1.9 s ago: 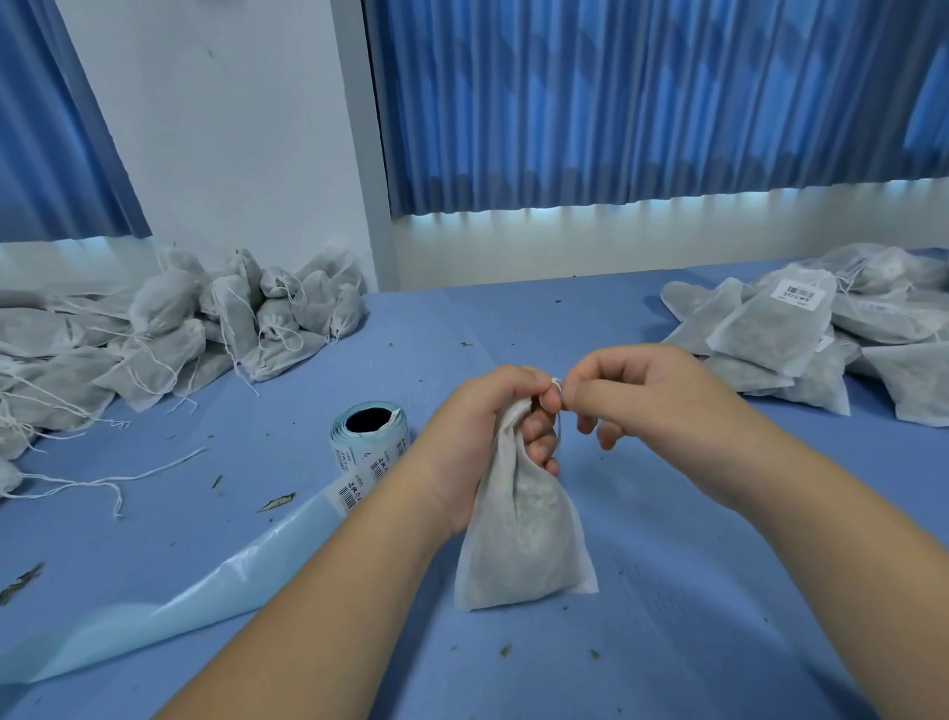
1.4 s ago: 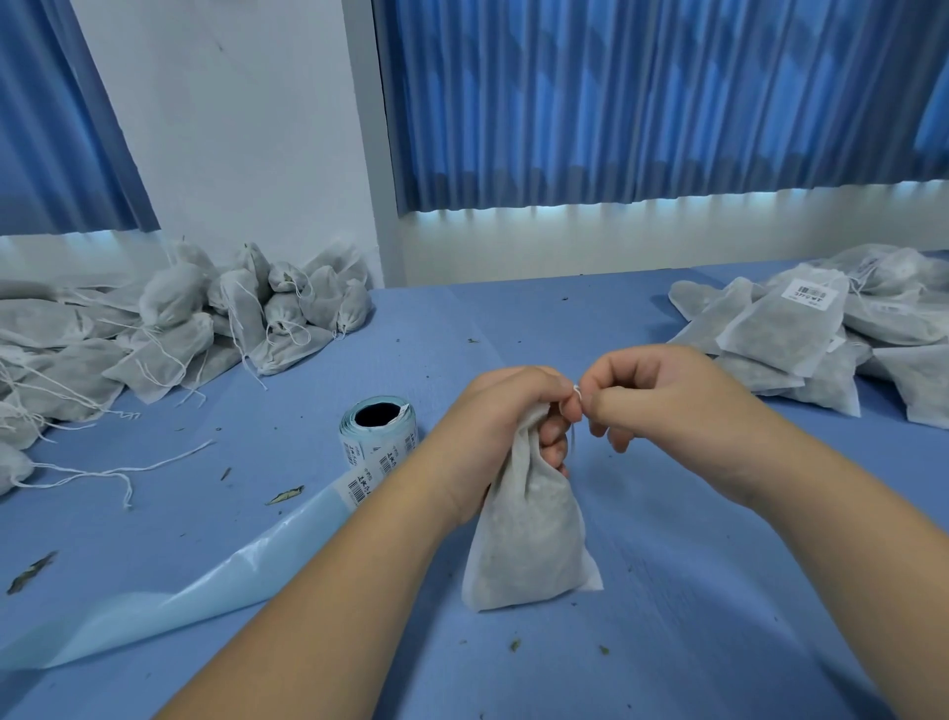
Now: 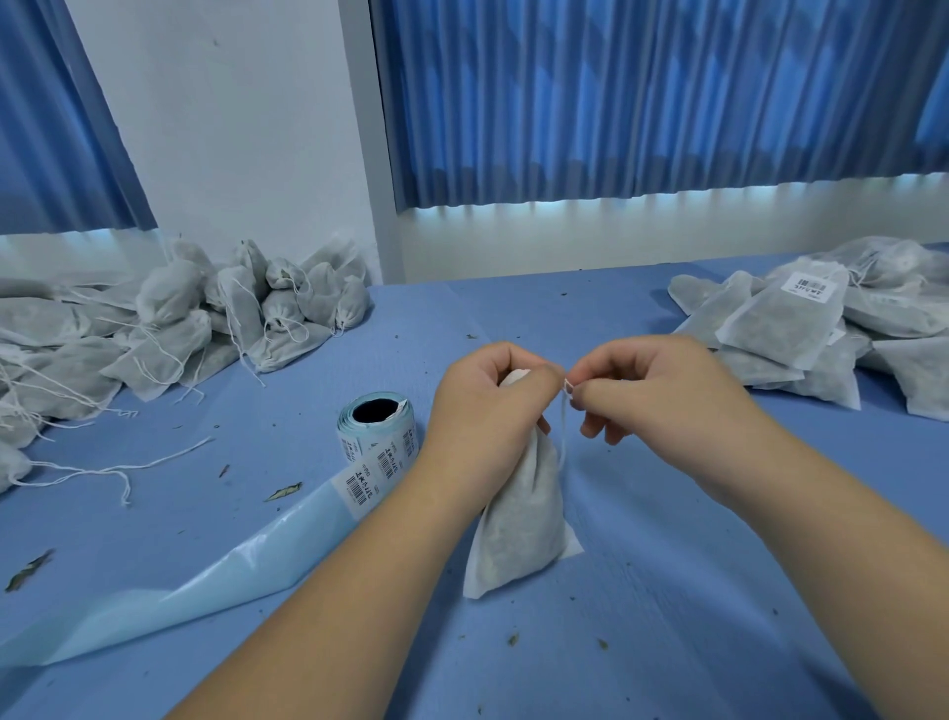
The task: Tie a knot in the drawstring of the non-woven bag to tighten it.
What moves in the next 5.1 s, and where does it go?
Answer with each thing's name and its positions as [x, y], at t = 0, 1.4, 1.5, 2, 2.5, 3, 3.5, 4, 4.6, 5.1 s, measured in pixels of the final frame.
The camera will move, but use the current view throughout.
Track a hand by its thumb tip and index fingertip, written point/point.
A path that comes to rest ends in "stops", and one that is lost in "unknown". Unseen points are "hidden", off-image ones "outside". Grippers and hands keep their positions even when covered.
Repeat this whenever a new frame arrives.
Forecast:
left hand: [557, 373]/[560, 387] [557, 368]/[554, 390] [555, 369]/[555, 388] [556, 375]/[560, 395] [547, 363]/[549, 383] [564, 371]/[564, 398] [531, 372]/[553, 373] [572, 382]/[581, 397] [565, 371]/[566, 388] [566, 368]/[569, 390]
right hand: [570, 387]/[564, 397] [561, 375]/[562, 394] [558, 373]/[562, 395] [563, 379]/[565, 395] [603, 372]/[606, 392] [599, 341]/[603, 347] [603, 389]/[616, 396] [582, 391]/[590, 404] [568, 384]/[574, 404] [574, 383]/[585, 393]

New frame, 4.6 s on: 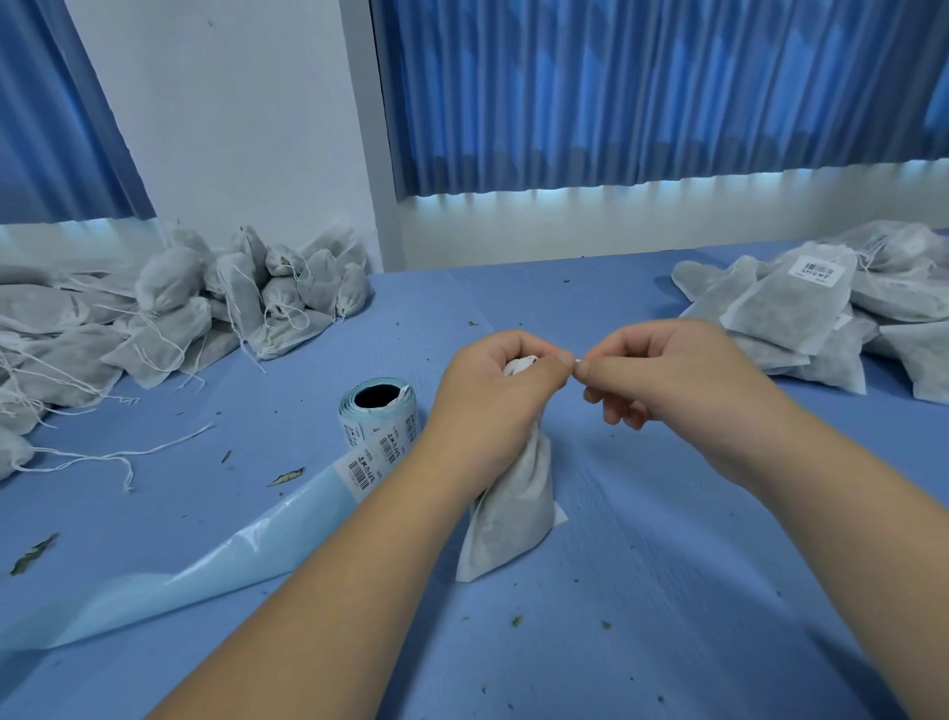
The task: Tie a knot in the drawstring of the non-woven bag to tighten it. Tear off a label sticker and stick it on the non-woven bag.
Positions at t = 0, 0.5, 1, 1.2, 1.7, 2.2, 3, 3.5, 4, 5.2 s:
filled white non-woven drawstring bag: [513, 497] [517, 499] [546, 497] [538, 500] [513, 482] [499, 479] [494, 482] [597, 438] [550, 408] [404, 431]
left hand: [569, 354]/[570, 371] [569, 351]/[573, 373] [575, 328]/[576, 361] [588, 339]/[586, 360] [550, 329]/[542, 355] [533, 323]/[529, 352] [549, 354]/[545, 372] [623, 466]/[624, 441] [533, 354]/[521, 397] [389, 403]/[392, 418]
right hand: [572, 367]/[578, 387] [577, 366]/[590, 375] [596, 322]/[620, 339] [621, 305]/[642, 319] [615, 336]/[629, 346] [597, 335]/[608, 339] [599, 355]/[664, 353] [688, 277]/[708, 284] [557, 354]/[593, 360] [520, 404]/[496, 392]

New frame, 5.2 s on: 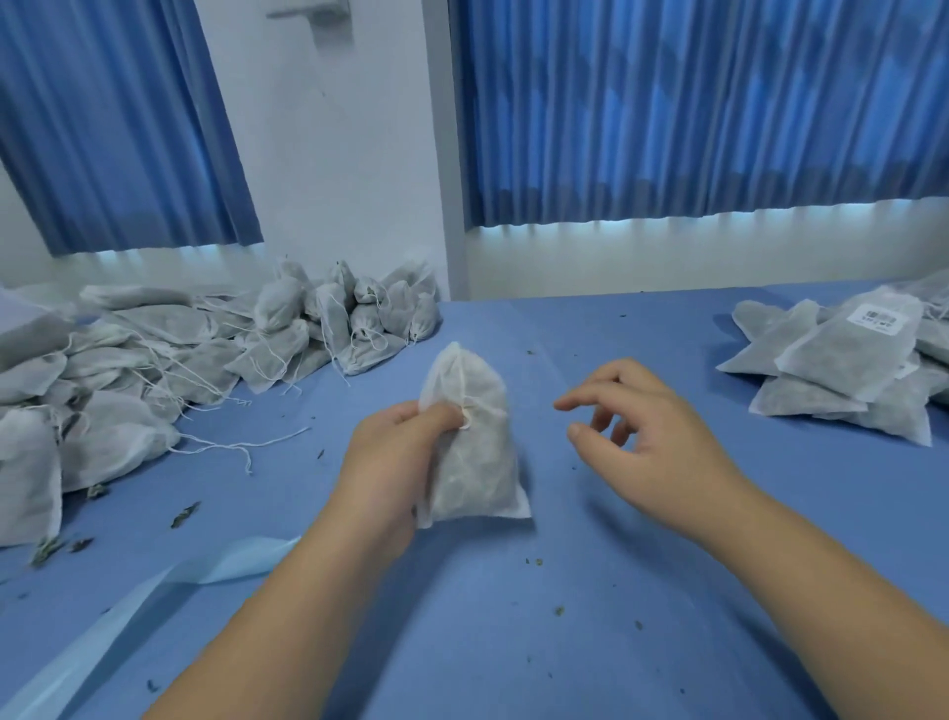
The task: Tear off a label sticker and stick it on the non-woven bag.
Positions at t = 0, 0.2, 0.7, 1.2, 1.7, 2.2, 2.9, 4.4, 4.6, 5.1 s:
filled white non-woven drawstring bag: [473, 442] [344, 502] [336, 547] [344, 552] [339, 557] [334, 554] [528, 527] [501, 507] [507, 500] [538, 471]
white barcode label sticker: [431, 472] [431, 472] [436, 478] [442, 484] [448, 491] [485, 427] [544, 432] [525, 456] [522, 456] [547, 447]
left hand: [462, 419]/[465, 430] [350, 467]/[353, 484] [356, 505]/[354, 534] [357, 507]/[362, 526] [349, 511]/[345, 543] [355, 498]/[374, 507] [549, 488]/[542, 488] [513, 472]/[539, 473] [524, 439]/[547, 456] [531, 430]/[551, 427]
right hand: [571, 427]/[551, 415] [495, 466]/[476, 449] [423, 488]/[408, 467] [428, 478]/[413, 482] [466, 484]/[453, 467] [504, 431]/[484, 412] [556, 449]/[535, 425] [560, 484]/[520, 477] [562, 487]/[513, 466] [532, 449]/[554, 421]

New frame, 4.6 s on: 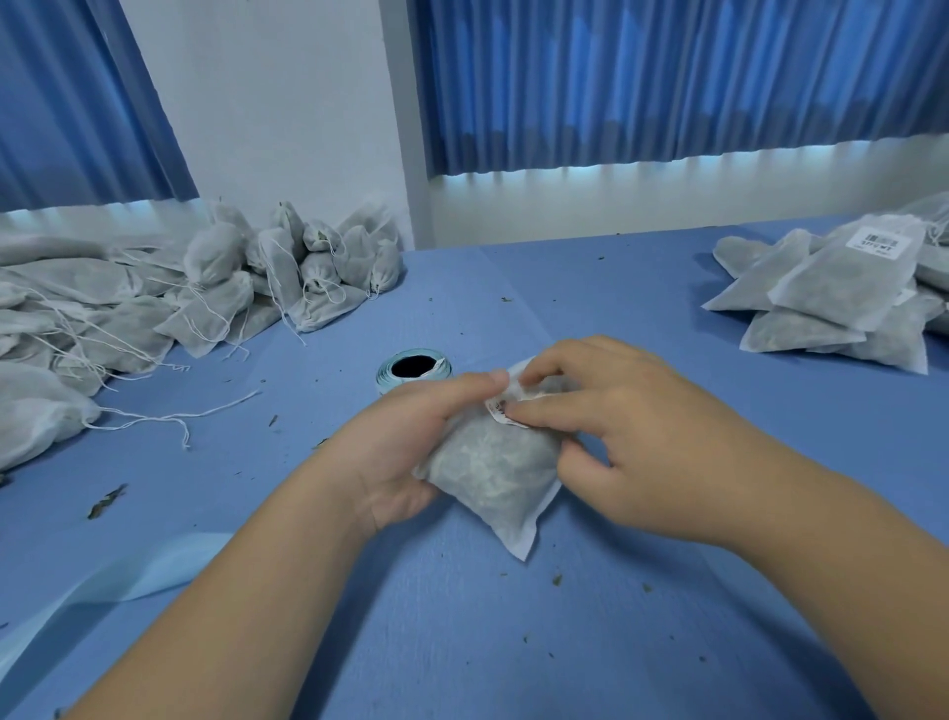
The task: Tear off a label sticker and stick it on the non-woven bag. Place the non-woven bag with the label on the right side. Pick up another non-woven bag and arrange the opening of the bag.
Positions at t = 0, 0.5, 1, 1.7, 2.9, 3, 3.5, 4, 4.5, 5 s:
filled white non-woven drawstring bag: [498, 463] [546, 421] [658, 416] [824, 251] hidden hidden hidden hidden outside outside
flatter white non-woven drawstring bag: [40, 410] [40, 410] [40, 410] [40, 410] [40, 410] [40, 410] [47, 406] [179, 343] [482, 333] [560, 430]
white barcode label sticker: [507, 408] [541, 395] [590, 396] [715, 258] hidden hidden hidden hidden hidden outside
left hand: [508, 389]/[534, 407] [517, 377]/[539, 373] [550, 370]/[552, 390] [673, 274]/[677, 298] [256, 382]/[273, 388] [200, 397]/[215, 400] [45, 468]/[74, 424] [133, 300]/[150, 291] [515, 248]/[490, 243] [656, 375]/[578, 341]
right hand: [555, 441]/[497, 421] [520, 399]/[541, 367] [564, 382]/[539, 381] [663, 328]/[656, 328] [355, 370]/[370, 380] [349, 381]/[367, 388] [335, 386]/[352, 392] [331, 390]/[349, 374] [530, 266]/[516, 252] [626, 321]/[625, 364]

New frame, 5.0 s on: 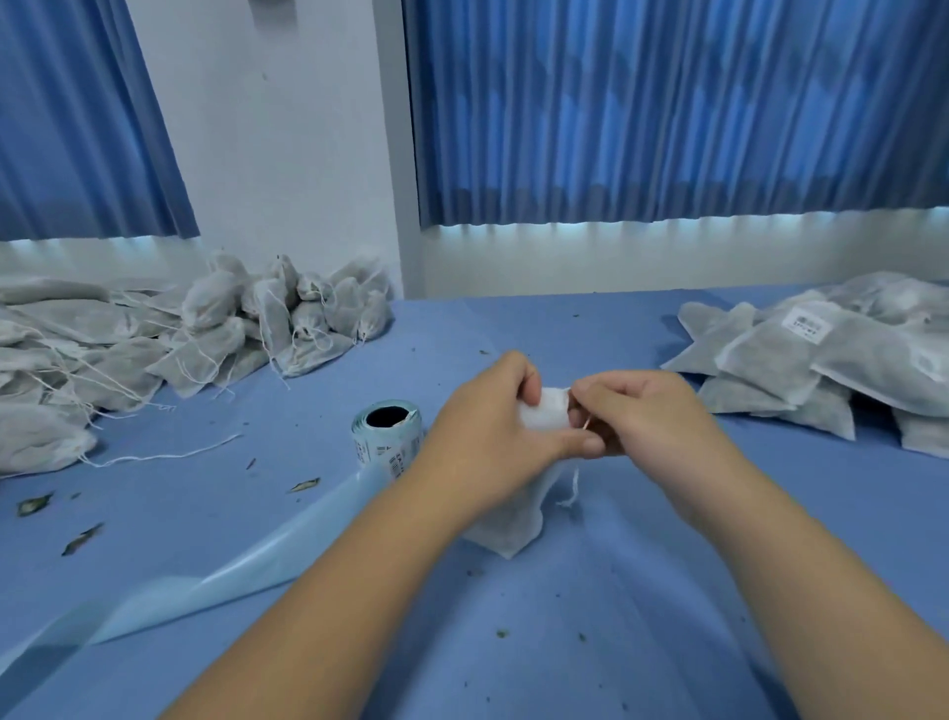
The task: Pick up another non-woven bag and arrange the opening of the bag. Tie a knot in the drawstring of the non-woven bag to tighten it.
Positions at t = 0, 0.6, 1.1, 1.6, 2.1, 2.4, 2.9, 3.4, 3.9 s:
flatter white non-woven drawstring bag: [522, 482] [497, 534] [465, 537] [459, 563] [444, 581] [444, 582] [465, 592] [484, 592] [486, 575]
left hand: [597, 437]/[528, 405] [527, 419]/[550, 451] [535, 412]/[557, 444] [535, 420]/[543, 459] [526, 437]/[515, 458] [529, 436]/[524, 455] [540, 450]/[535, 480] [546, 469]/[541, 465] [537, 442]/[525, 455]
right hand: [574, 386]/[571, 426] [562, 414]/[574, 437] [567, 384]/[570, 411] [555, 422]/[557, 454] [544, 445]/[538, 445] [539, 420]/[547, 441] [541, 458]/[542, 478] [548, 461]/[554, 479] [539, 447]/[542, 425]

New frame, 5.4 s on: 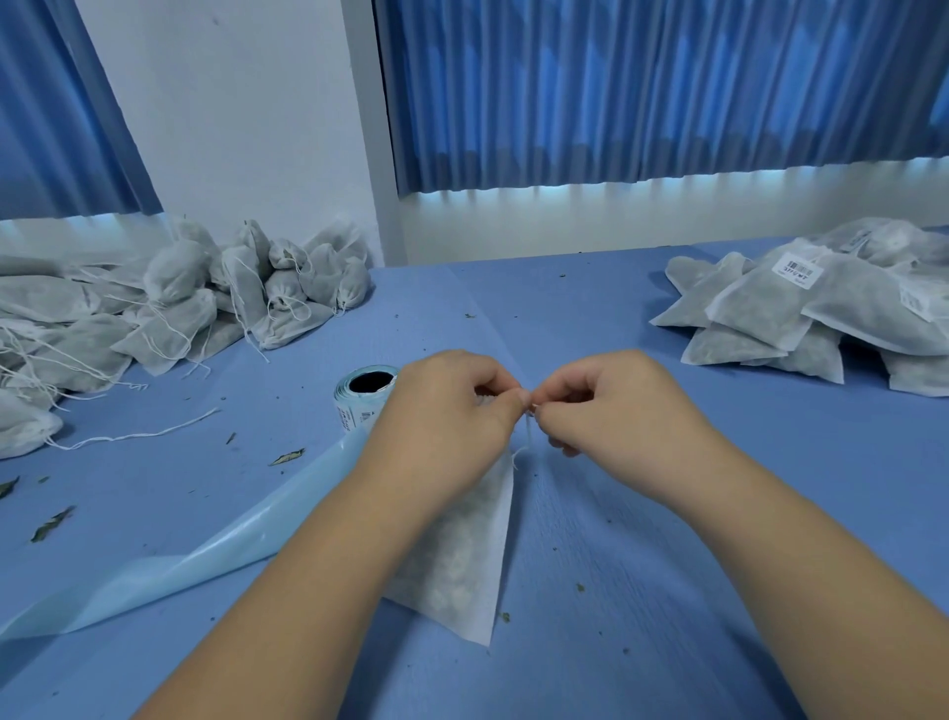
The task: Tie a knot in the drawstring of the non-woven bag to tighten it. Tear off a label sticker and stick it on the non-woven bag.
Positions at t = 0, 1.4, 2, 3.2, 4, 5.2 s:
flatter white non-woven drawstring bag: [460, 542] [477, 527] [481, 535] [452, 528] [519, 456] [505, 462]
left hand: [524, 388]/[531, 407] [520, 374]/[511, 410] [533, 373]/[532, 404] [512, 373]/[503, 409] [521, 386]/[511, 411] [502, 394]/[519, 420]
right hand: [537, 409]/[524, 418] [527, 383]/[524, 399] [536, 390]/[535, 412] [574, 353]/[606, 366] [513, 407]/[506, 414] [516, 429]/[488, 437]

